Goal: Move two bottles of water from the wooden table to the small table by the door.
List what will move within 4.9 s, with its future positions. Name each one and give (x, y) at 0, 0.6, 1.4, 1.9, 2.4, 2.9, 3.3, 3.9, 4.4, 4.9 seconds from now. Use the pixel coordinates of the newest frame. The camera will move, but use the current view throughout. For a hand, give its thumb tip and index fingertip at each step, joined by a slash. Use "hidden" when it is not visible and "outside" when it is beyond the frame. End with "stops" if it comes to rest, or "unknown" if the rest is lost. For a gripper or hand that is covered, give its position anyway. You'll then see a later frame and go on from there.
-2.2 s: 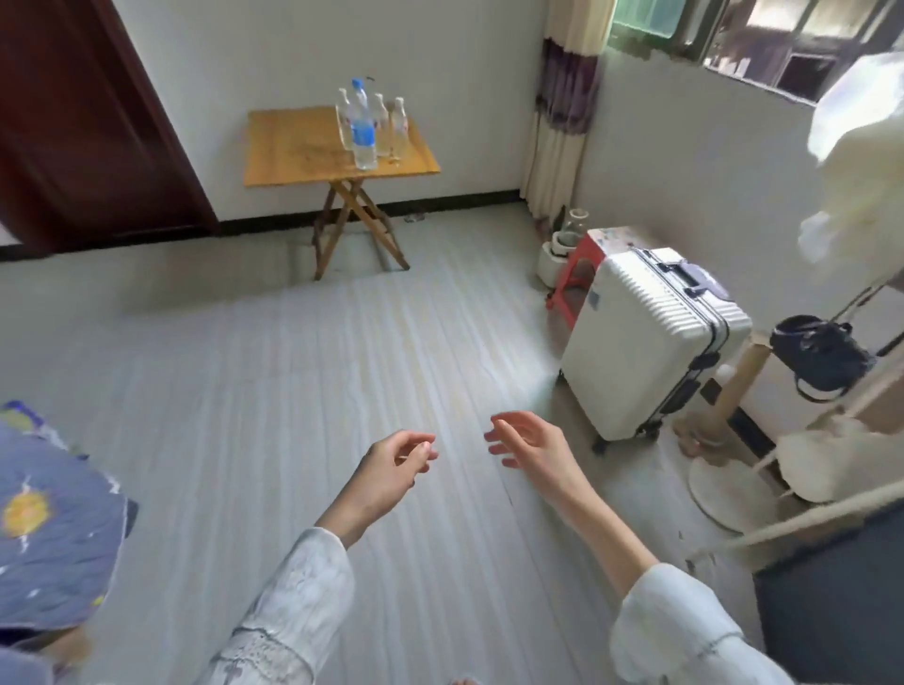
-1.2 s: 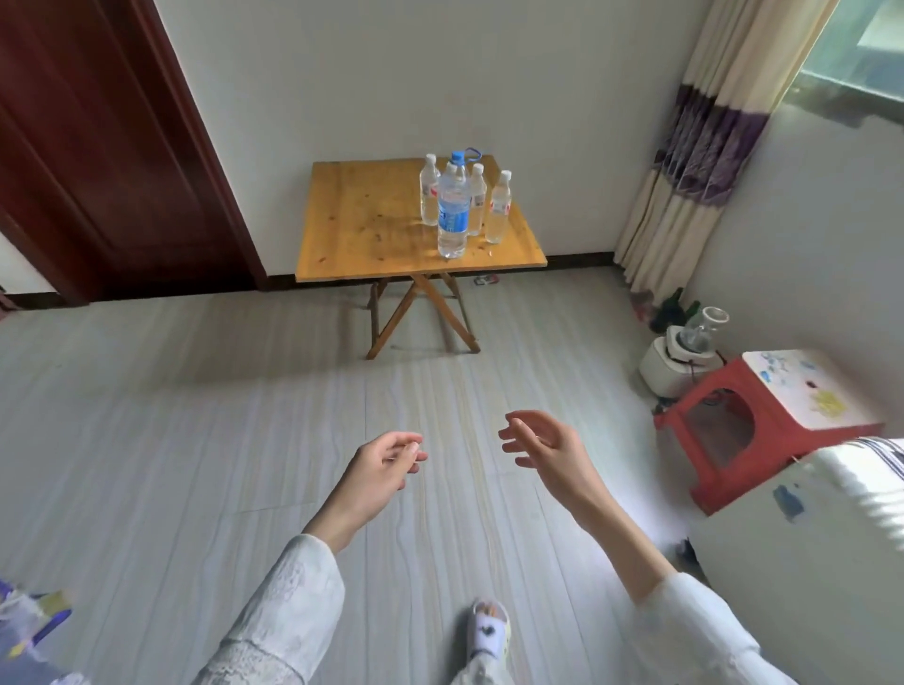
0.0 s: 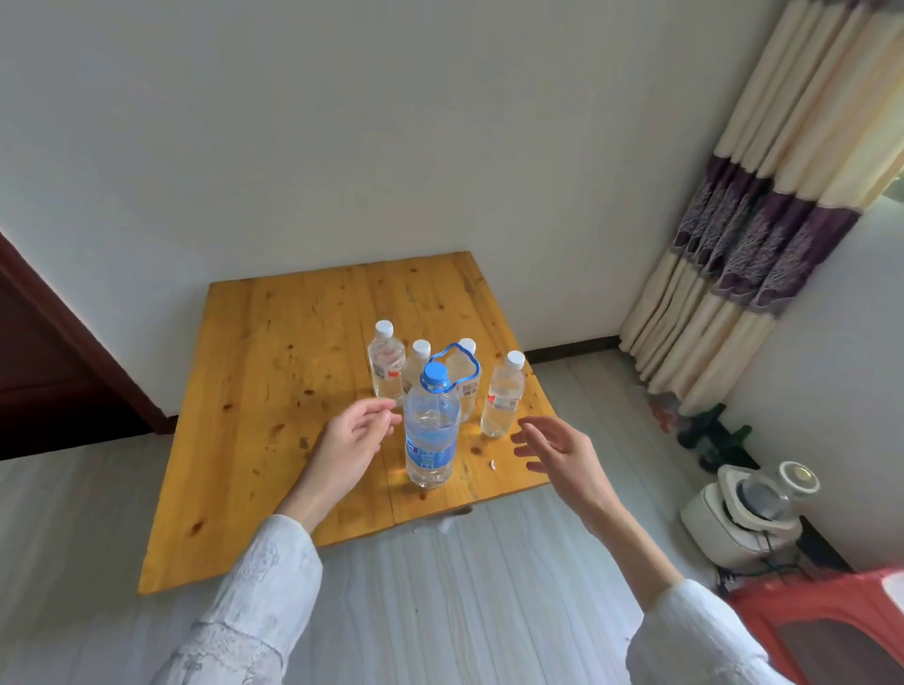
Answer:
small clear water bottle with white cap: (466, 379) (466, 379) (481, 365) (630, 351) outside hidden hidden hidden hidden hidden
small cloudy water bottle with white cap: (503, 395) (503, 395) (523, 384) (683, 424) outside hidden hidden hidden hidden hidden
left hand: (387, 411)/(400, 401) (462, 343)/(463, 328) (491, 350)/(493, 339) (654, 345)/(668, 326) outside unknown
right hand: (526, 423)/(513, 423) (513, 358)/(521, 346) (532, 360)/(542, 360) (709, 399)/(730, 402) outside unknown

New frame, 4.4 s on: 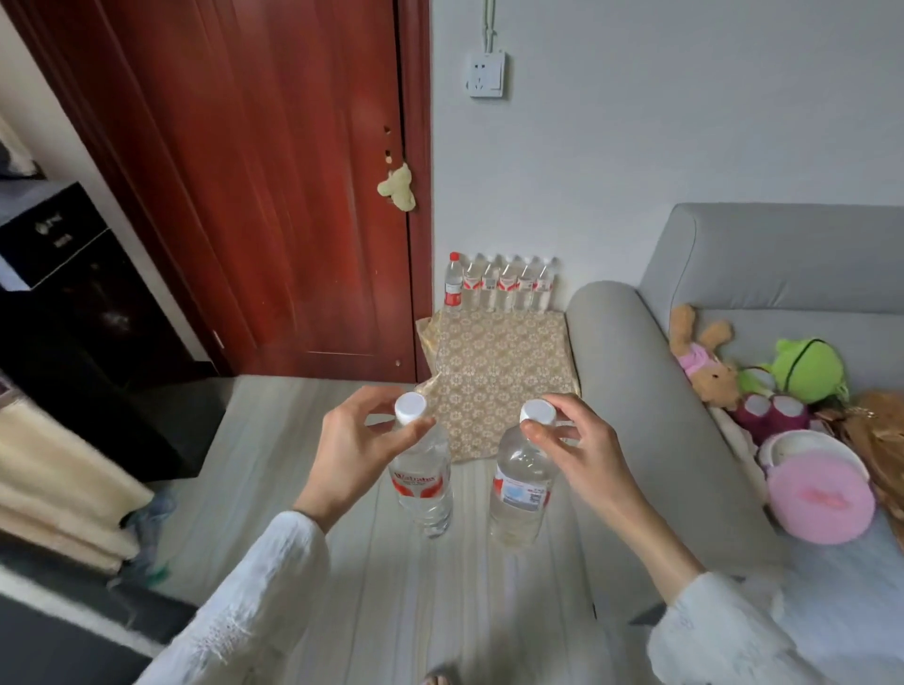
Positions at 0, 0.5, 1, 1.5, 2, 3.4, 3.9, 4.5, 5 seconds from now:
small clear water bottle with white cap: (421, 469) (446, 287) (463, 230) (454, 235) (457, 245) (465, 238) hidden hidden hidden
small cloudy water bottle with white cap: (523, 477) (502, 301) (494, 235) (475, 245) (472, 248) (483, 235) hidden hidden hidden
left hand: (433, 418)/(419, 401) (456, 282)/(451, 269) (462, 249)/(455, 240) (455, 262)/(449, 257) (459, 270)/(451, 267) (432, 344)/(433, 346) (483, 592)/(475, 587) unknown
right hand: (524, 426)/(528, 408) (502, 288)/(507, 280) (489, 253)/(495, 245) (474, 267)/(477, 264) (471, 268)/(473, 267) (443, 305)/(437, 312) (451, 543)/(444, 556) unknown

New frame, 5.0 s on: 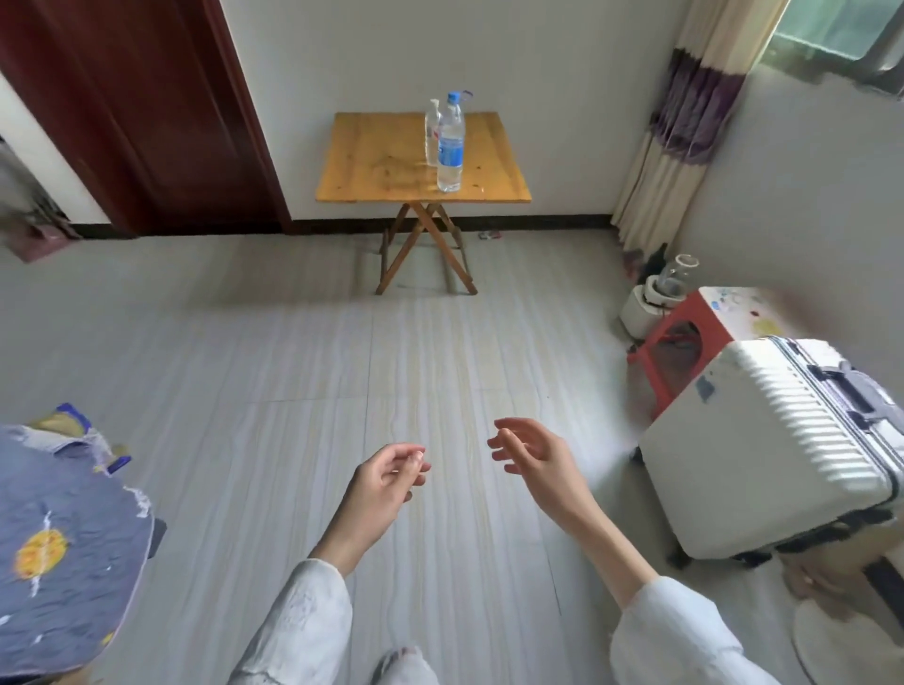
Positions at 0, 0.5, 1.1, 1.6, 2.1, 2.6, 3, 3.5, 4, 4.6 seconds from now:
small clear water bottle with white cap: (432, 134) (432, 134) (432, 134) (432, 134) (432, 134) (435, 133) (436, 136) (469, 83) (525, 70) (543, 185)
small cloudy water bottle with white cap: hidden hidden hidden (448, 122) (448, 122) (448, 122) (451, 118) (485, 79) (528, 64) (516, 179)
left hand: (417, 453)/(429, 451) (407, 247)/(414, 246) (419, 159)/(424, 160) (421, 116)/(426, 117) (422, 105)/(425, 107) (438, 109)/(433, 105) (440, 111)/(437, 107) (473, 52)/(474, 52) (533, 21)/(544, 24) (552, 120)/(581, 134)
right hand: (499, 431)/(491, 425) (469, 241)/(462, 239) (470, 153)/(465, 155) (472, 104)/(468, 107) (480, 86)/(477, 88) (452, 119)/(454, 117) (450, 115)/(451, 116) (491, 76)/(494, 69) (544, 47)/(546, 43) (537, 155)/(549, 154)

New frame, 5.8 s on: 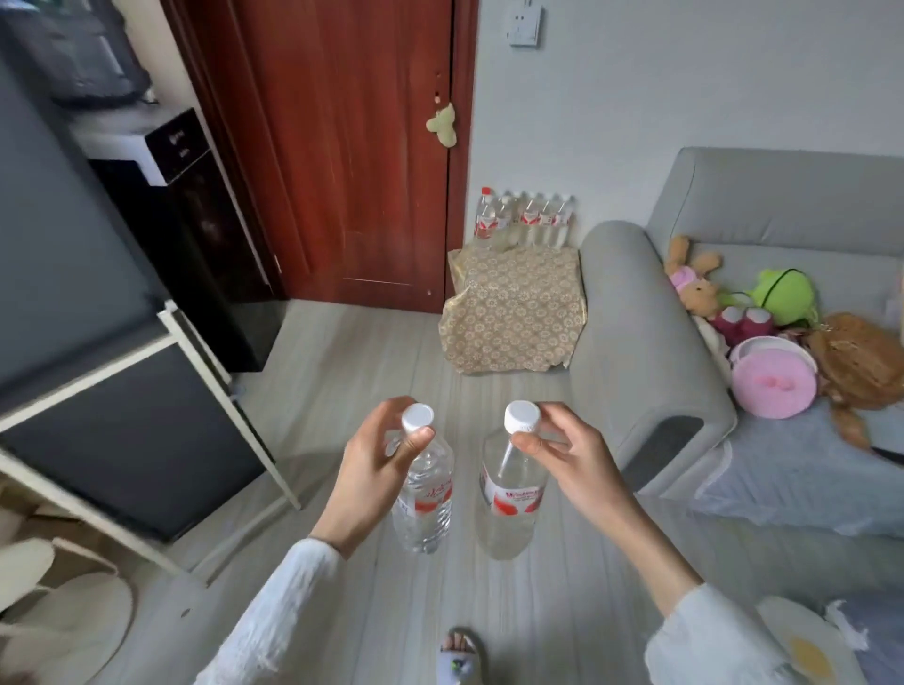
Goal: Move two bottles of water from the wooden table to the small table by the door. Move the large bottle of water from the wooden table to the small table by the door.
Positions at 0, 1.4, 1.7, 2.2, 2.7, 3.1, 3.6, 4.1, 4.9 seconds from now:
small clear water bottle with white cap: (421, 482) (491, 179) (510, 169) (524, 195) (523, 210) (523, 211) (518, 214) (518, 214) hidden
small cloudy water bottle with white cap: (513, 483) (525, 180) (541, 175) (543, 202) (537, 213) (536, 213) (535, 214) (535, 214) hidden
left hand: (432, 424)/(428, 407) (497, 165)/(496, 164) (513, 159)/(511, 157) (524, 192)/(524, 189) (517, 209)/(523, 204) (517, 209)/(522, 204) (517, 201)/(510, 200) (478, 249)/(468, 253) (530, 444)/(517, 457)
right hand: (509, 437)/(512, 416) (523, 163)/(527, 152) (538, 160)/(543, 156) (542, 193)/(546, 190) (536, 206)/(538, 203) (534, 205)/(537, 205) (530, 207)/(531, 209) (484, 226)/(478, 232) (460, 414)/(461, 425)

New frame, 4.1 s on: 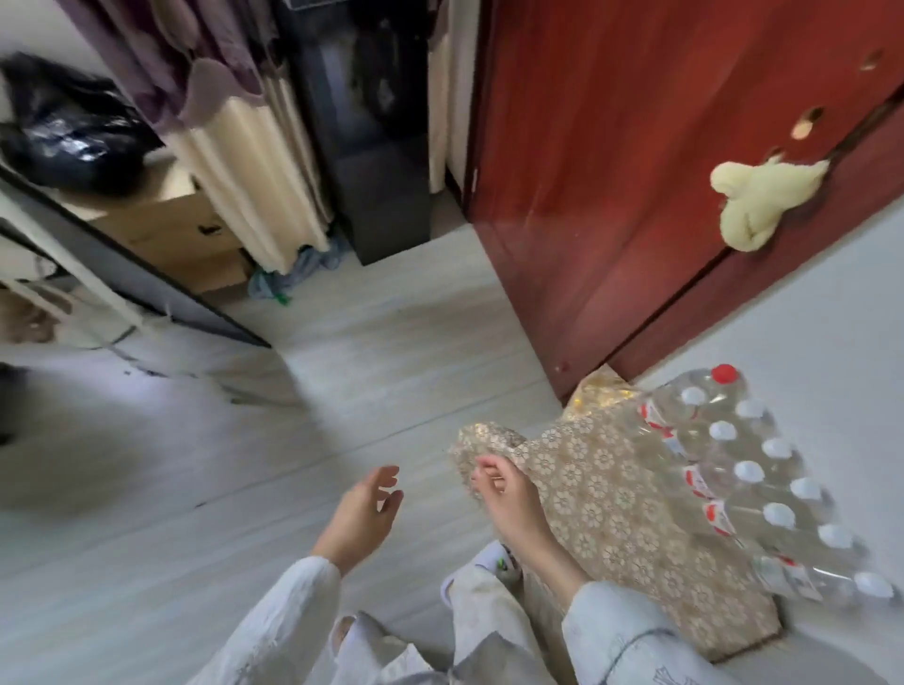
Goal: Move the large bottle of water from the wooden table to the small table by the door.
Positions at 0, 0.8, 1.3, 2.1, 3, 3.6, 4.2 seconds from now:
left hand: (399, 491)/(399, 469) outside outside unknown
right hand: (476, 470)/(472, 460) outside outside unknown

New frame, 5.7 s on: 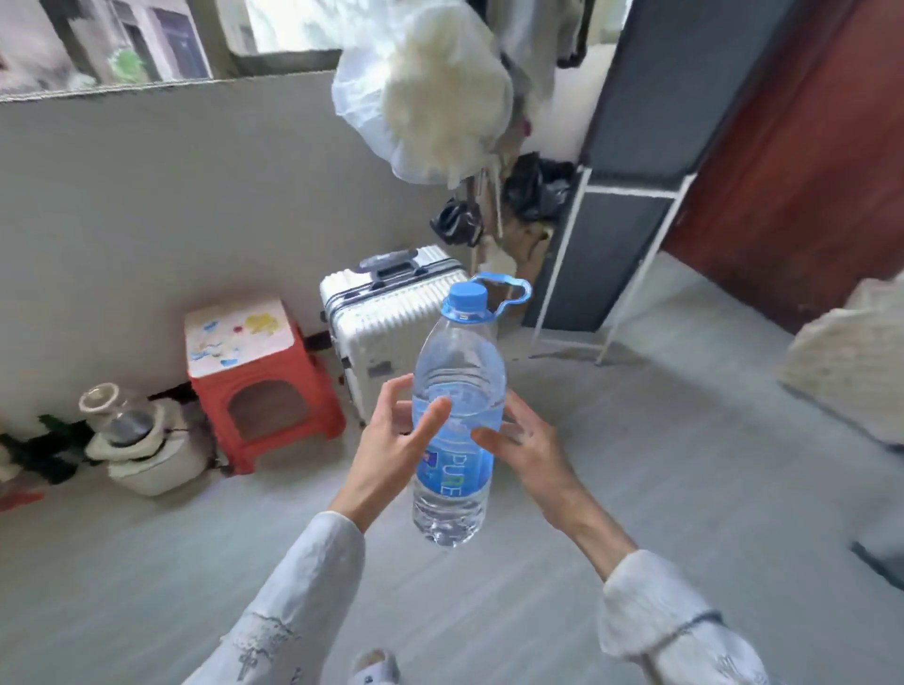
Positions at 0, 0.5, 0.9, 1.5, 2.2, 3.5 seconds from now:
large water bottle with blue cap and handle: (456, 421) (676, 284) (801, 257) outside outside outside
left hand: (447, 405)/(435, 380) (688, 248)/(675, 248) (819, 228)/(809, 225) outside outside outside
right hand: (464, 431)/(469, 384) (689, 280)/(704, 256) (811, 257)/(831, 237) outside outside outside

